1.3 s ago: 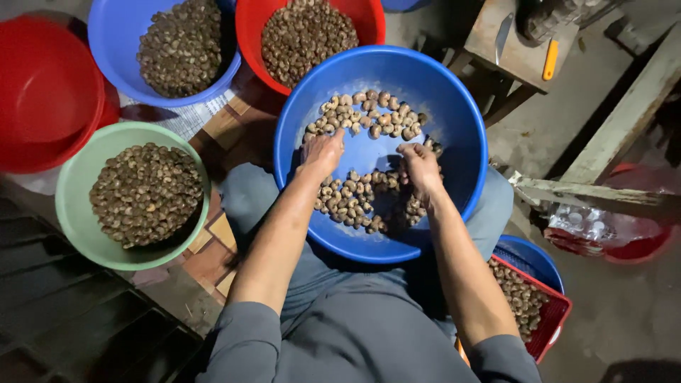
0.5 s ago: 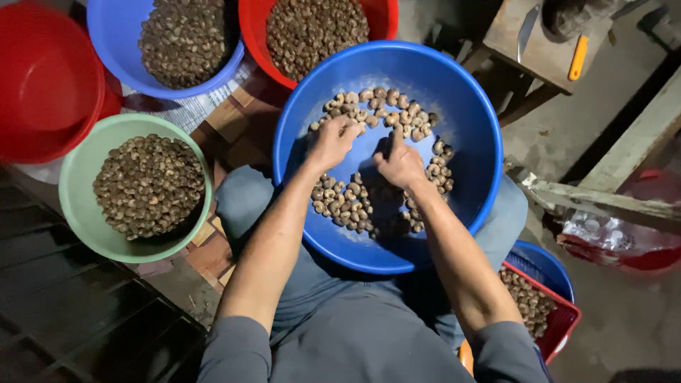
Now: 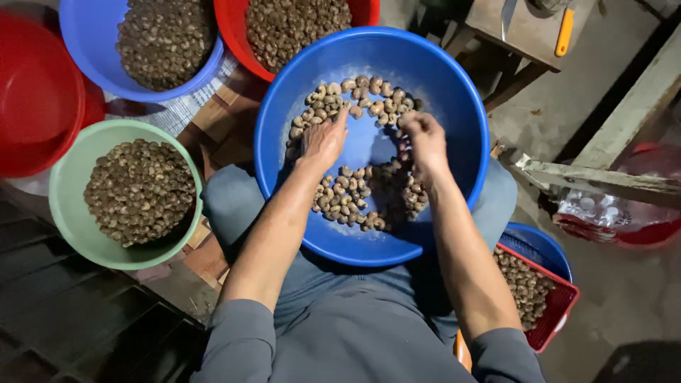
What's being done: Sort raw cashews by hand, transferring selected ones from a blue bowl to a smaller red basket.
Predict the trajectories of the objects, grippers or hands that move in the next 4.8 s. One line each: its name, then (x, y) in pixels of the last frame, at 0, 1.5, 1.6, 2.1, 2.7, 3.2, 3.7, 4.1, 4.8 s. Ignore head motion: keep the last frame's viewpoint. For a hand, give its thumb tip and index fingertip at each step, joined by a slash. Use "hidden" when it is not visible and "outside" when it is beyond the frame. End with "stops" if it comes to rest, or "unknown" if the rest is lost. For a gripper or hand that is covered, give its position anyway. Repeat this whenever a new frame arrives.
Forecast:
handful of raw cashews: hidden hidden hidden hidden (357, 166) (402, 178) (534, 285) hidden hidden
left hand: (346, 136)/(344, 120) (351, 169)/(339, 162) (351, 173)/(341, 157) (349, 159)/(337, 144) (363, 160)/(371, 151) (330, 121)/(334, 123) (343, 133)/(345, 132) (348, 139)/(348, 138) (333, 174)/(335, 160)
right hand: (407, 119)/(406, 118) (385, 142)/(386, 148) (373, 164)/(379, 153) (367, 166)/(372, 163) (373, 136)/(356, 150) (414, 152)/(399, 161) (553, 280)/(547, 278) (542, 311)/(534, 308) (421, 221)/(424, 203)

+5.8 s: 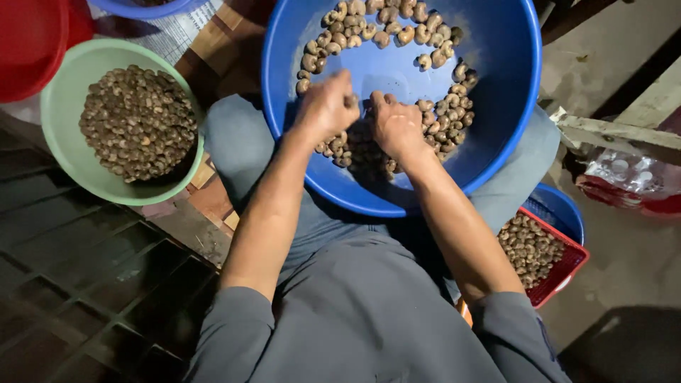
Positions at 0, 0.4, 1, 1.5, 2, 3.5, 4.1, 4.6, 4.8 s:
handful of raw cashews: hidden hidden hidden (441, 95) hidden (451, 91) (455, 77) (459, 65) (455, 71)
left hand: (355, 101)/(348, 94) (329, 60)/(337, 59) (354, 105)/(354, 101) (370, 91)/(369, 106) (367, 140)/(379, 125) (368, 93)/(361, 92) (369, 81)/(365, 80) (387, 64)/(380, 50) (382, 78)/(371, 72)
right hand: (376, 118)/(381, 103) (395, 84)/(387, 82) (400, 126)/(410, 106) (434, 72)/(436, 84) (415, 128)/(425, 105) (462, 58)/(443, 69) (421, 81)/(431, 71) (481, 32)/(454, 43) (465, 42)/(449, 50)

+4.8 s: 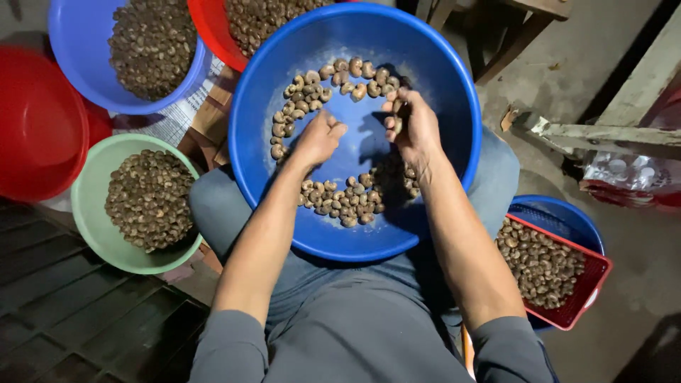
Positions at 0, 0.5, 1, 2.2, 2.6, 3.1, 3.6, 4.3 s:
handful of raw cashews: (400, 114) (336, 143) (338, 159) (562, 247) hidden hidden hidden hidden
left hand: (343, 128)/(334, 124) (352, 140)/(342, 133) (308, 133)/(310, 127) (304, 142)/(308, 138) (299, 145)/(303, 140) (269, 123)/(272, 118) (311, 161)/(310, 151) (328, 160)/(327, 161)
right hand: (401, 89)/(391, 97) (346, 125)/(334, 137) (337, 122)/(330, 142) (589, 236)/(569, 225) (610, 298)/(596, 287) (542, 176)/(554, 167) (403, 198)/(405, 154) (364, 197)/(360, 181)

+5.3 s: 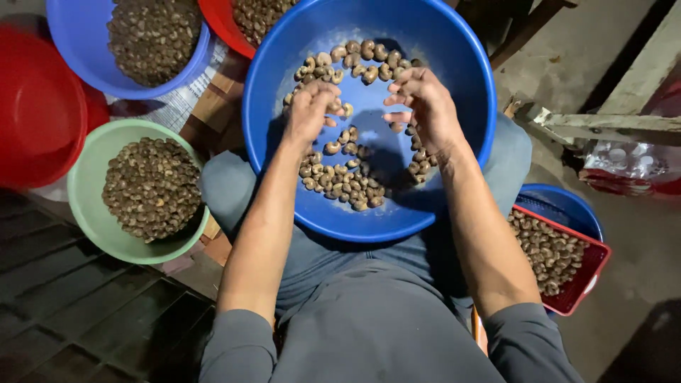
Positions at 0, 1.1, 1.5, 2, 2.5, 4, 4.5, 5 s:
handful of raw cashews: hidden (306, 115) (310, 123) (315, 133) (320, 142) hidden (340, 146) (387, 138)
left hand: (333, 98)/(338, 93) (303, 92)/(316, 100) (332, 126)/(337, 126) (341, 142)/(338, 127) (336, 120)/(338, 116) (347, 113)/(340, 116) (334, 110)/(345, 106) (299, 91)/(310, 98)
right hand: (409, 84)/(402, 76) (392, 126)/(403, 119) (386, 145)/(397, 126) (356, 148)/(357, 136) (371, 117)/(372, 111) (361, 136)/(365, 138) (353, 104)/(336, 132) (396, 110)/(380, 124)

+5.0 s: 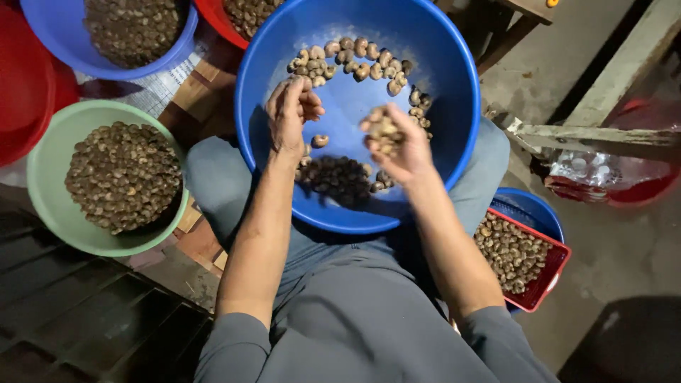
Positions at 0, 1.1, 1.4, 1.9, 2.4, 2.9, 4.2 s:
left hand: (299, 80)/(308, 89) (318, 91)/(315, 92) (317, 91)/(314, 98) (299, 116)/(293, 95) (314, 120)/(317, 113) (324, 108)/(329, 105) (301, 75)/(313, 84)
right hand: (395, 105)/(378, 118) (530, 264)/(553, 267) (523, 195)/(525, 191) (418, 140)/(416, 100) (404, 145)/(408, 119) (361, 134)/(360, 120) (345, 147)/(360, 131)

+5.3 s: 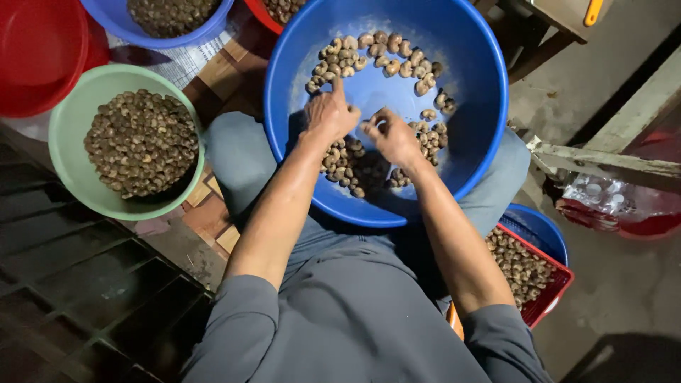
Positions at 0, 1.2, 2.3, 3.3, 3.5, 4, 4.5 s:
handful of raw cashews: hidden (413, 106) (379, 122) hidden hidden hidden hidden
left hand: (353, 107)/(341, 88) (317, 94)/(314, 91) (378, 107)/(378, 97) (364, 107)/(372, 104) (366, 109)/(375, 106) (365, 112)/(369, 108) (331, 77)/(339, 71)
right hand: (365, 127)/(372, 126) (423, 79)/(403, 94) (386, 86)/(376, 105) (516, 262)/(506, 263) (556, 285)/(548, 291) (523, 161)/(550, 144) (412, 149)/(419, 127)

